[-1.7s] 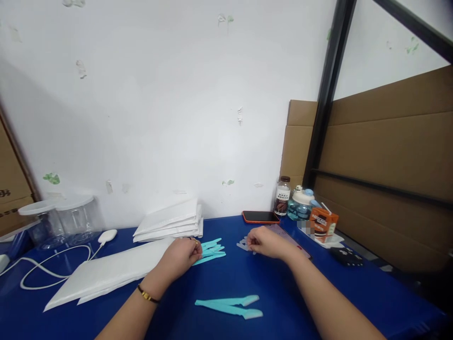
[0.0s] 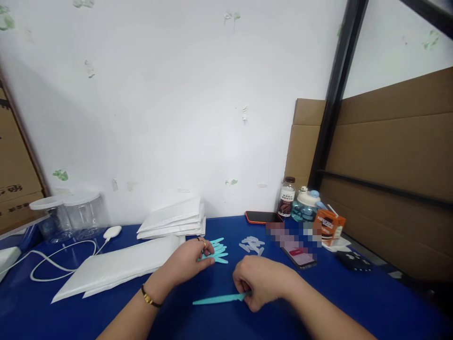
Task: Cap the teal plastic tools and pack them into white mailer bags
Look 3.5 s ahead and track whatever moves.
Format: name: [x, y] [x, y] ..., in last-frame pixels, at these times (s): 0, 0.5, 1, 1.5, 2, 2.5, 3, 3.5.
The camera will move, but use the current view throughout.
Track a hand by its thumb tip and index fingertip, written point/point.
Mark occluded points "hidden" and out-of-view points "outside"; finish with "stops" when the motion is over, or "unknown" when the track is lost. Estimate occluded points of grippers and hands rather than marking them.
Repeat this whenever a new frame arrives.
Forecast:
teal plastic razor: [224, 298] [230, 276] [226, 264] [222, 258] [213, 249] [211, 251] [212, 252] [214, 254]
clear plastic cap: hidden hidden hidden [240, 247] [235, 283] [236, 323] [232, 268] [237, 249]
left hand: [212, 261]/[212, 257] [221, 273]/[221, 282] [219, 263]/[218, 272] [223, 259]/[222, 267] [214, 250]/[213, 256] [214, 253]/[213, 259] stops
right hand: [253, 304]/[245, 298] [249, 274]/[248, 274] [262, 243]/[257, 243] [247, 248]/[246, 249] [249, 241]/[245, 242] [244, 315]/[226, 322] [240, 271]/[238, 271] [241, 249]/[242, 250]

